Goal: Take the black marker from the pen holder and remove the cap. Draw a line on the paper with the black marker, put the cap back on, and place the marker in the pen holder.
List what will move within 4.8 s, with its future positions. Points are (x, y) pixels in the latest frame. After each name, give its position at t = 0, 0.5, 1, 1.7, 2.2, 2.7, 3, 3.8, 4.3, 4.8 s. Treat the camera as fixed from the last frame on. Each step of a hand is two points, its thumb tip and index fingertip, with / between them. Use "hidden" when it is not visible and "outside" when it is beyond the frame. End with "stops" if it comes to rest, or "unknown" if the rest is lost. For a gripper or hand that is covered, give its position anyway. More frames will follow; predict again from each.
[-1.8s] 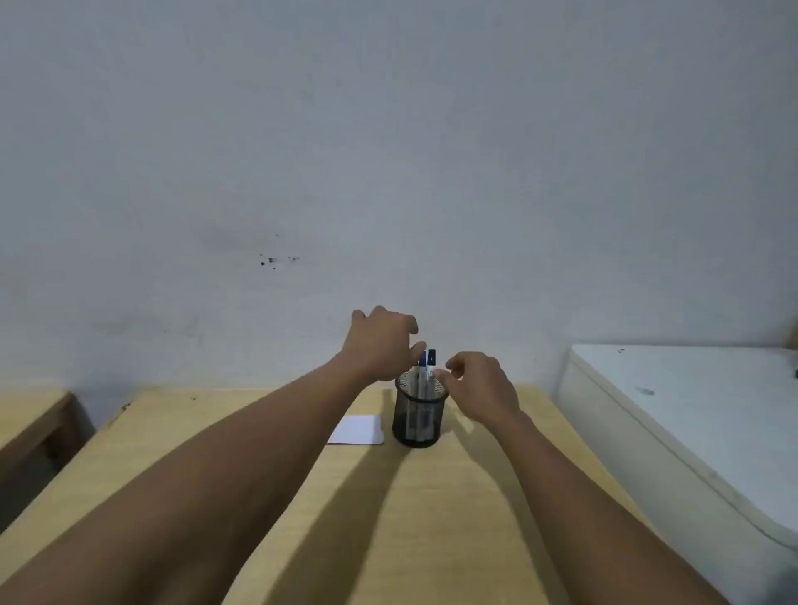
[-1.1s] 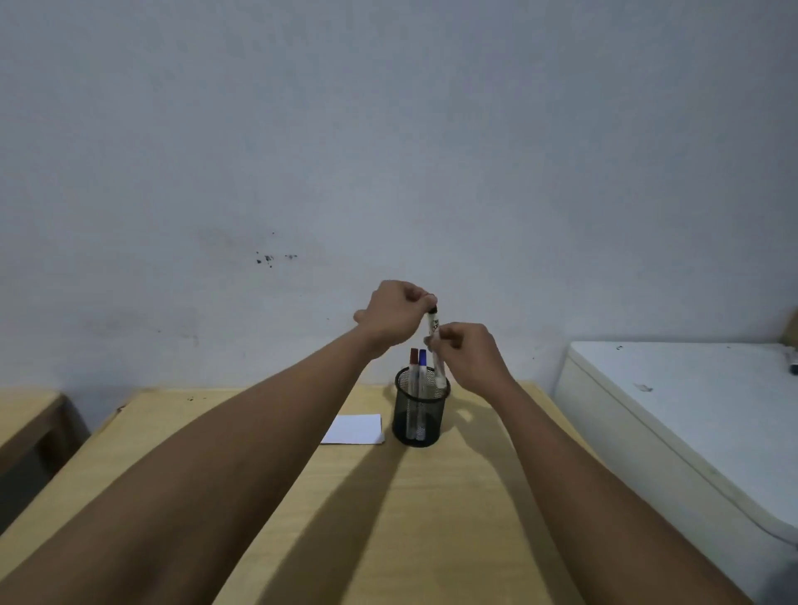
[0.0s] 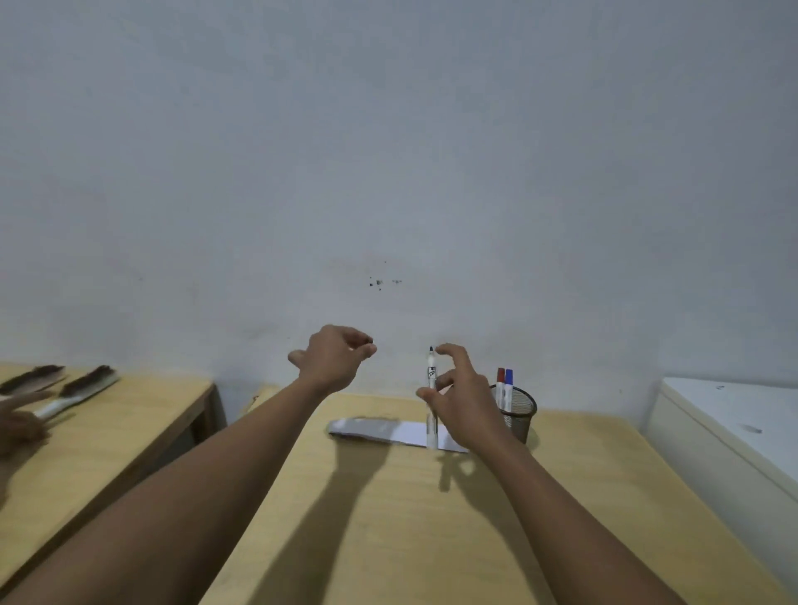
black marker: (431, 399) (409, 406) (384, 384) (368, 402) (367, 402) (366, 402) (388, 393) (446, 342) (522, 307) (558, 324)
black marker cap: (369, 342) hidden hidden (312, 419) (312, 419) (312, 419) (312, 419) (372, 343) (447, 310) (507, 299)
left hand: (373, 340)/(372, 344) (312, 414)/(315, 414) (341, 446)/(337, 426) (355, 461)/(334, 432) (356, 460)/(334, 435) (355, 460)/(333, 440) (354, 457)/(335, 424) (371, 339)/(376, 343) (447, 307)/(454, 312) (516, 299)/(514, 293)
right hand: (419, 388)/(428, 355) (393, 407)/(394, 387) (357, 386)/(362, 393) (343, 403)/(342, 412) (340, 404)/(340, 415) (339, 405)/(342, 422) (362, 386)/(359, 392) (417, 335)/(410, 339) (480, 295)/(471, 305) (540, 303)/(615, 311)

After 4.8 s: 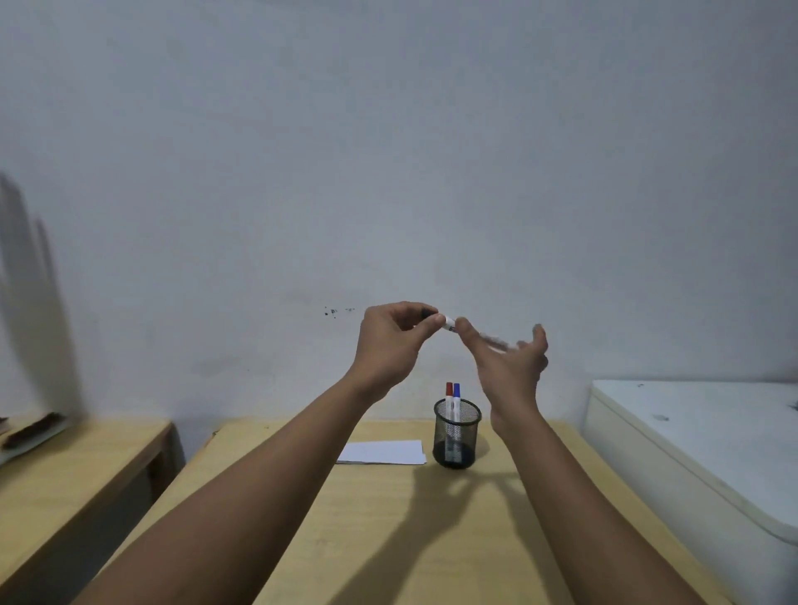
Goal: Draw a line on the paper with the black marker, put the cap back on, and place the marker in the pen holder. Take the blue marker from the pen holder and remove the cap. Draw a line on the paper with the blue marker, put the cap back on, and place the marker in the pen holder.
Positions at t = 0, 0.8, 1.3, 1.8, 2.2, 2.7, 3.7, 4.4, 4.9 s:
black marker: (478, 336) (472, 390) (464, 423) stops
black marker cap: (433, 317) (477, 355) (464, 388) stops
blue marker: (456, 423) (456, 423) (457, 419) (457, 328) (480, 310) (426, 327) (344, 417) (328, 424) (326, 425)
blue marker cap: (456, 389) (456, 389) (458, 382) (439, 302) (428, 309) (365, 321) (272, 442) stops
left hand: (440, 317)/(438, 312) (456, 373)/(448, 368) (460, 380)/(456, 382) (441, 297)/(443, 304) (423, 293)/(432, 313) (363, 304)/(369, 329) (275, 439)/(274, 435) (295, 475)/(295, 463) (300, 477)/(296, 462)
right hand: (459, 319)/(527, 322) (472, 375)/(475, 347) (465, 397)/(463, 379) (463, 351)/(467, 342) (446, 304)/(445, 302) (391, 328)/(395, 320) (320, 423)/(323, 422) (306, 430)/(306, 436) (304, 431)/(305, 436)

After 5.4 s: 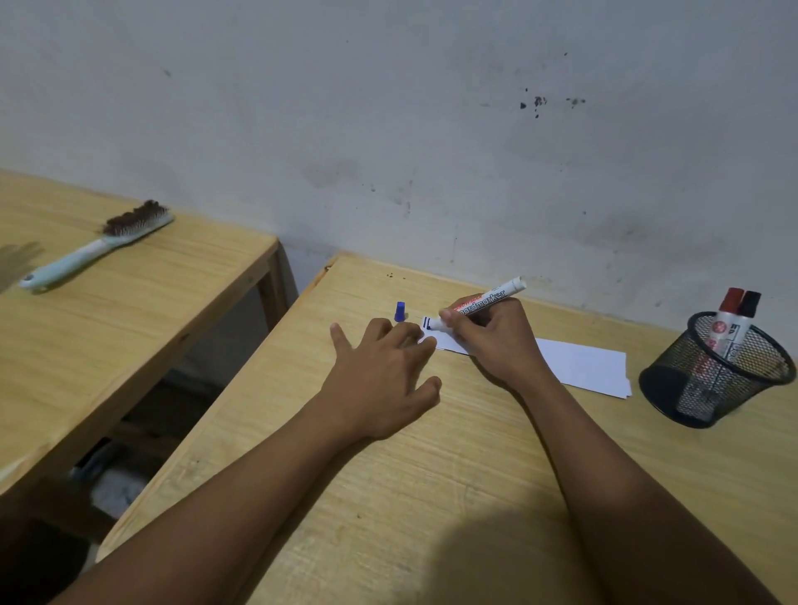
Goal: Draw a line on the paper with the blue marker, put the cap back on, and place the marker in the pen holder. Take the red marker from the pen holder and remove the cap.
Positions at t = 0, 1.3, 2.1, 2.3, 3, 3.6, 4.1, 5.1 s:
blue marker: (479, 303) outside outside outside (781, 327) (719, 359) stops
blue marker cap: (400, 312) (611, 183) outside outside outside (734, 300) stops
red marker: (708, 353) (708, 353) (708, 353) (708, 353) (708, 353) (715, 354) outside outside
red marker cap: (732, 299) (732, 299) (732, 299) (732, 299) (732, 299) (742, 295) outside outside
left hand: (440, 376)/(429, 347) (617, 166)/(615, 189) unknown
right hand: (444, 308)/(443, 317) (744, 167)/(726, 175) unknown

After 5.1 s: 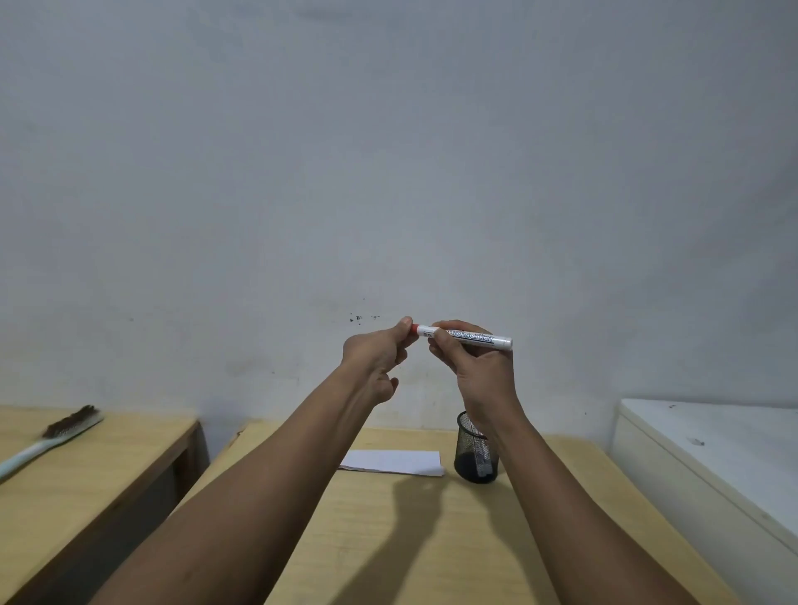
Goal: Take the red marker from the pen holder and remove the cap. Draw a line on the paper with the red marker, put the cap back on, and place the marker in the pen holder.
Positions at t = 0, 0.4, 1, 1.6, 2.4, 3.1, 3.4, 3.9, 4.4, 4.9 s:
red marker: (465, 337) (424, 376) (378, 400) (346, 415) (342, 424) (341, 427) (345, 422) (359, 399) (417, 350) (502, 326)
red marker cap: (413, 329) (384, 366) (299, 409) (288, 440) (274, 435) (274, 435) (274, 435) (308, 402) (350, 363) (440, 335)
left hand: (412, 316)/(411, 329) (390, 357)/(389, 370) (305, 404)/(303, 401) (299, 443)/(291, 429) (312, 471)/(313, 467) (312, 472)/(310, 470) (313, 470)/(313, 465) (277, 433)/(277, 440) (351, 360)/(351, 361) (434, 334)/(439, 333)
right hand: (437, 333)/(436, 329) (407, 381)/(399, 371) (362, 411)/(366, 406) (333, 428)/(335, 429) (328, 436)/(329, 436) (326, 442)/(327, 441) (331, 434)/(333, 434) (346, 410)/(347, 413) (398, 354)/(399, 354) (466, 322)/(460, 325)

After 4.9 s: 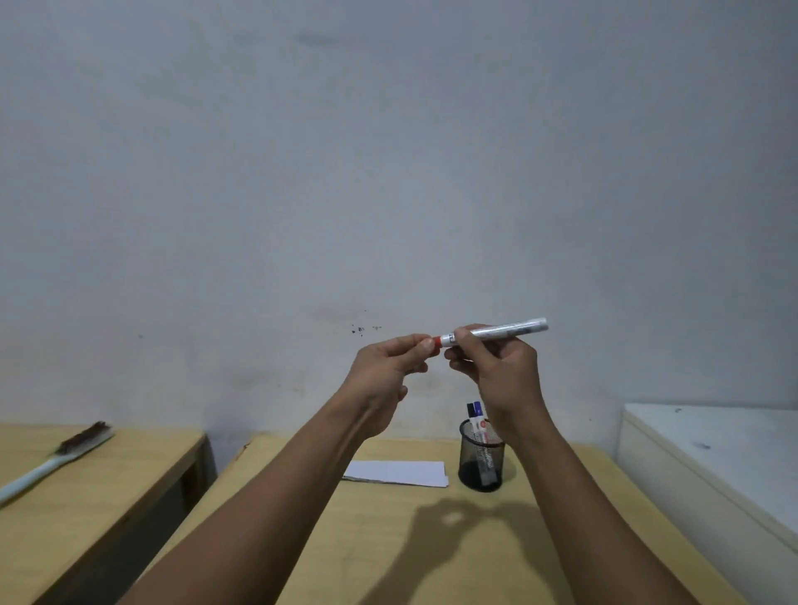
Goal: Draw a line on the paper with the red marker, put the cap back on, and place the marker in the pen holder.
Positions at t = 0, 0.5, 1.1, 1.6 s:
red marker: (493, 333) (505, 362) (505, 393) (490, 434)
red marker cap: (435, 343) (470, 340) (513, 360) (490, 400)
left hand: (430, 343)/(435, 342) (470, 336)/(468, 333) (486, 420)/(466, 390) (491, 462)/(470, 413)
right hand: (461, 331)/(455, 333) (486, 344)/(533, 322) (507, 381)/(513, 349) (486, 409)/(488, 390)

